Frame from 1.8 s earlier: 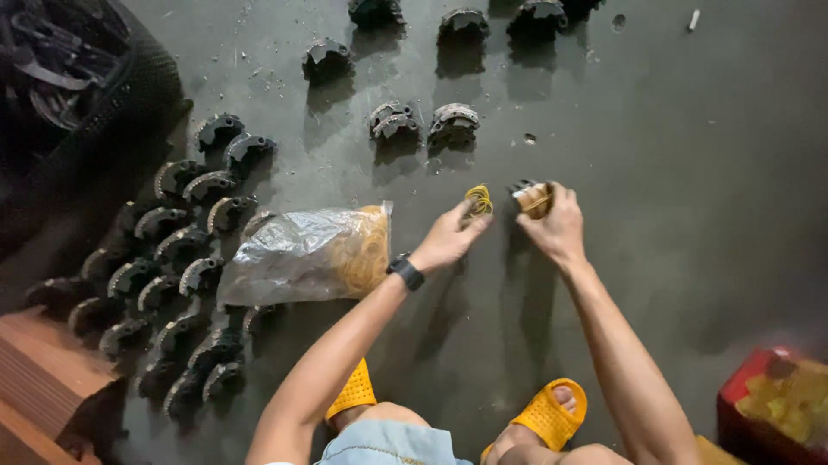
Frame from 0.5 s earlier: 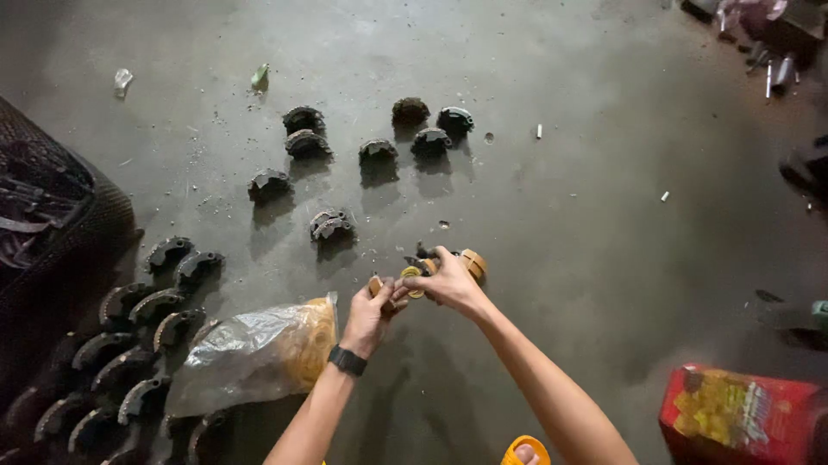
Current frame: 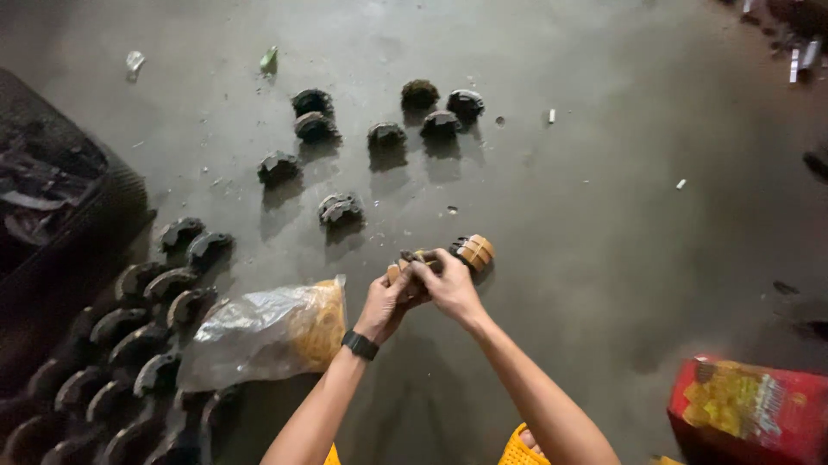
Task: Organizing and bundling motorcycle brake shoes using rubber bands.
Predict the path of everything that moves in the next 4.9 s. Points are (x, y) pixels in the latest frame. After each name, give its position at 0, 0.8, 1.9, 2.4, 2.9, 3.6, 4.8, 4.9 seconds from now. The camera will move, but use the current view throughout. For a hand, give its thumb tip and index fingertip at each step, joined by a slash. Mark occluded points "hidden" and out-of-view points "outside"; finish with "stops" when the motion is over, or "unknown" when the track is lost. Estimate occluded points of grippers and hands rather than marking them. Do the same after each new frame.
tan-lined brake shoe stack: (409, 274) (369, 268) (394, 265) (455, 302) (396, 273) (396, 255) (437, 285) (423, 271)
yellow rubber band: hidden hidden (421, 265) (430, 288) (428, 283) (426, 275) (437, 292) (425, 287)
left hand: (406, 270)/(417, 274) (364, 260)/(377, 254) (403, 268)/(412, 260) (464, 319)/(473, 311) (381, 263)/(399, 258) (404, 261)/(405, 254) (425, 283)/(443, 279) (410, 271)/(427, 269)
right hand: (417, 263)/(424, 259) (453, 245)/(453, 239) (428, 266)/(431, 256) (420, 258)/(424, 258) (449, 258)/(409, 261) (462, 303)/(452, 287) (449, 252)/(446, 233) (453, 259)/(452, 248)

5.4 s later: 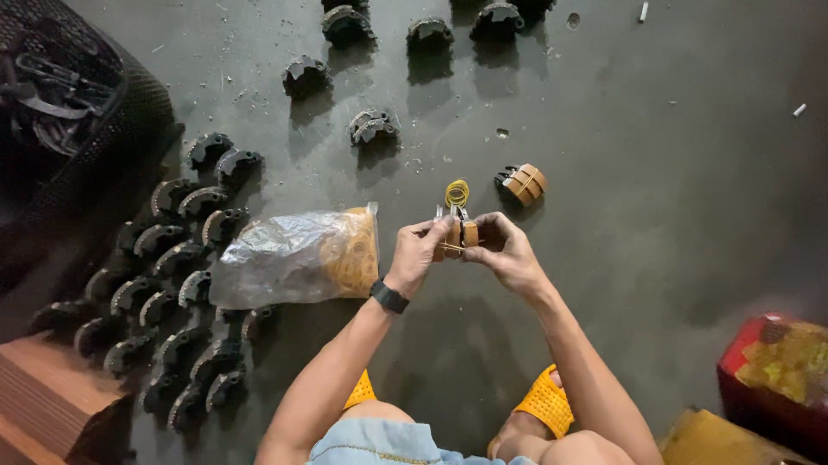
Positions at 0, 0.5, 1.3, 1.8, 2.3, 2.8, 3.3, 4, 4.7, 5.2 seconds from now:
tan-lined brake shoe stack: (457, 232) (465, 226) (473, 135) (488, 130) stops
dark brown brake shoe stack: (374, 127) (374, 127) (374, 127) (365, 125) (365, 115) (392, 205) (390, 218) (384, 204) (431, 194) (478, 277)
yellow rubber band: (453, 247) (469, 238) (485, 170) (494, 128) stops
yellow rubber band: hidden hidden hidden hidden hidden hidden hidden (472, 183) (450, 202) (453, 263)
left hand: (446, 220)/(458, 226) (455, 224)/(464, 226) (407, 194)/(408, 184) (384, 198)/(390, 190) (387, 201)/(394, 195) (358, 169)/(417, 170) (383, 183)/(413, 184) (392, 211)/(401, 193) (448, 209)/(454, 198) (470, 295)/(491, 281)
right hand: (466, 249)/(472, 227) (467, 248)/(474, 217) (468, 142)/(473, 98) (381, 149)/(362, 130) (369, 125)/(359, 114) (411, 198)/(376, 180) (426, 242)/(394, 203) (490, 179)/(491, 178) (467, 206)/(471, 194) (451, 230)/(455, 223)

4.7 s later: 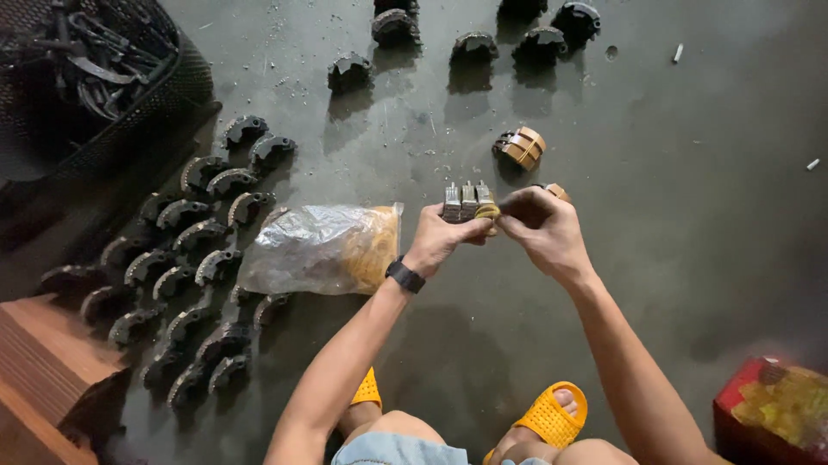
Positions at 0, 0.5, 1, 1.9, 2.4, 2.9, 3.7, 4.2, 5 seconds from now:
dark brown brake shoe stack: (467, 204) (513, 289) (520, 293) (454, 209) (482, 231) (526, 318) (464, 189) (435, 160) (435, 160)
dark brown brake shoe stack: (474, 48) (474, 48) (474, 48) (474, 48) (474, 48) (474, 48) (474, 48) (474, 48) (450, 210)
yellow rubber band: (489, 213) (490, 273) (499, 283) (496, 233) (476, 249) (496, 304) (471, 192) (436, 157) (436, 157)
left hand: (483, 220)/(487, 210) (503, 306)/(522, 295) (514, 320)/(522, 288) (463, 225)/(471, 220) (498, 254)/(499, 247) (509, 350)/(527, 341) (467, 228)/(461, 199) (435, 202)/(417, 171) (417, 170)/(467, 182)
right hand: (502, 219)/(507, 208) (490, 241)/(493, 235) (483, 246)/(489, 242) (580, 248)/(550, 233) (511, 276)/(507, 255) (501, 280)/(501, 271) (460, 204)/(477, 167) (469, 73)/(465, 24) (458, 215)/(441, 183)

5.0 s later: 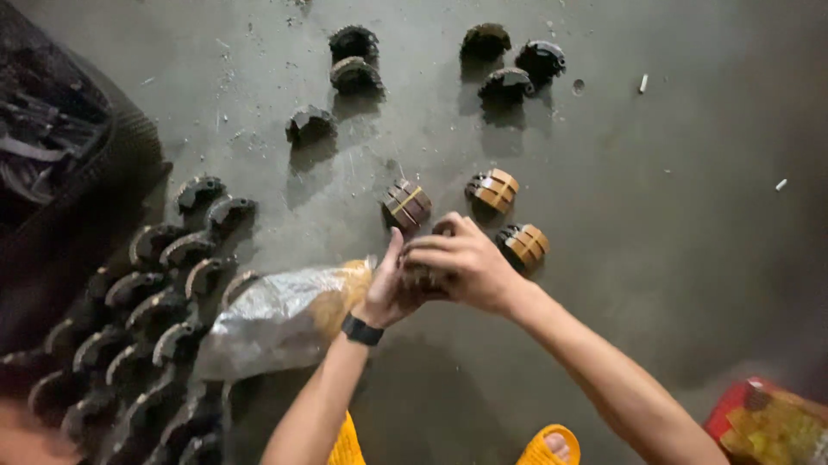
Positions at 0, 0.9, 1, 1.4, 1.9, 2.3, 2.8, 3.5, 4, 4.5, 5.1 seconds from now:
dark brown brake shoe stack: (427, 267) (398, 309) (397, 308) (427, 287) (421, 280) (518, 366) (434, 264) (464, 314) (494, 369) (373, 235) (356, 216)
yellow rubber band: hidden (460, 250) (464, 247) (469, 284) (467, 305) (457, 326) (472, 268) (457, 324) (482, 355) (417, 284) (356, 217)
left hand: (389, 229)/(443, 236) (392, 306)/(418, 292) (394, 305)/(417, 292) (417, 277)/(439, 273) (437, 301)/(446, 285) (512, 414)/(513, 382) (446, 280)/(450, 263) (469, 347)/(478, 329) (483, 373)/(499, 355) (368, 275)/(341, 257) (415, 217)/(428, 193)
right hand: (434, 282)/(414, 253) (466, 248)/(478, 246) (471, 247)/(482, 249) (487, 284)/(487, 283) (487, 320)/(485, 307) (454, 309)/(458, 303) (575, 276)/(502, 273) (503, 355)/(497, 338) (469, 355)/(456, 324) (371, 252)/(370, 217) (525, 165)/(529, 140)

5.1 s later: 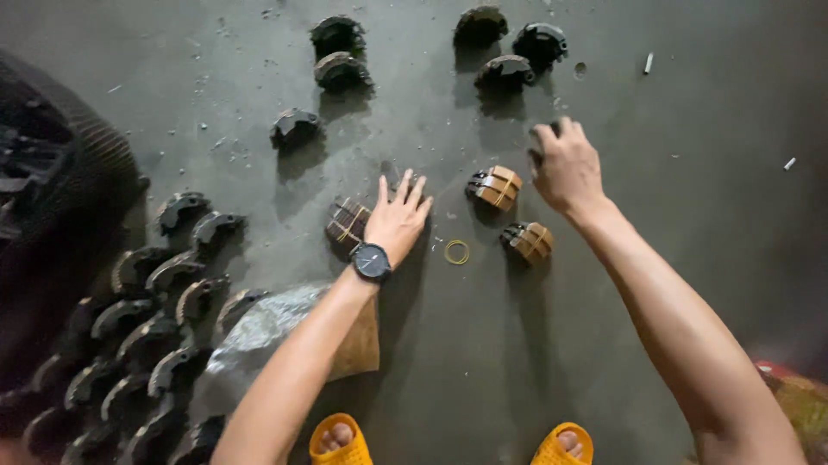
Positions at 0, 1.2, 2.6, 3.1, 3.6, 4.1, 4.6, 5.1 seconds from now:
dark brown brake shoe stack: (505, 74) (508, 210) (435, 276) (476, 346) (454, 267) (449, 280) (486, 319) (537, 372)
yellow rubber band: (457, 252) (457, 252) (462, 283) (468, 288) (474, 293) (480, 304) (471, 331) (522, 369)
left hand: (413, 220)/(426, 193) (436, 231)/(434, 217) (444, 292)/(457, 278) (479, 399)/(497, 374) (474, 306)/(472, 282) (463, 308)/(469, 294) (495, 359)/(505, 336) (529, 417)/(537, 396)
right hand: (529, 160)/(531, 132) (502, 226)/(493, 191) (477, 293)/(486, 290) (506, 343)/(509, 331) (505, 307)/(500, 318) (561, 363)/(534, 322) (530, 346)/(525, 330) (506, 352)/(498, 341)

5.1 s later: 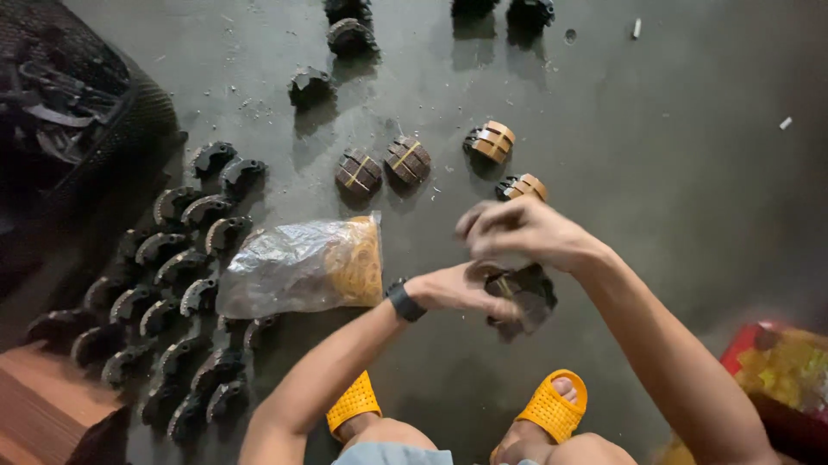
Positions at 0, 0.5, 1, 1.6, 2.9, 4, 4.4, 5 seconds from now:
dark brown brake shoe stack: (521, 294) (447, 156) (442, 130) stops
black brake shoe stack: (530, 13) (530, 13) (530, 13) (536, 28) (313, 281) (312, 267) (387, 261) (425, 252)
clear plastic bag of rubber bands: (303, 266) (303, 266) (303, 266) (303, 266) (303, 266) (414, 251) (420, 246) (442, 250)
yellow rubber band: (507, 292) (471, 198) (444, 130) stops
left hand: (507, 320)/(519, 311) (439, 185)/(430, 200) (402, 166)/(412, 146) (402, 168)/(410, 149) (288, 263)/(323, 254) (337, 277)/(341, 272) (400, 279)/(400, 260) (437, 267)/(435, 246)
right hand: (483, 250)/(478, 245) (441, 175)/(449, 137) (516, 52)/(522, 25) (541, 21)/(536, 22) (340, 308)/(297, 285) (420, 294)/(411, 283) (426, 275)/(412, 255) (430, 248)/(429, 239)

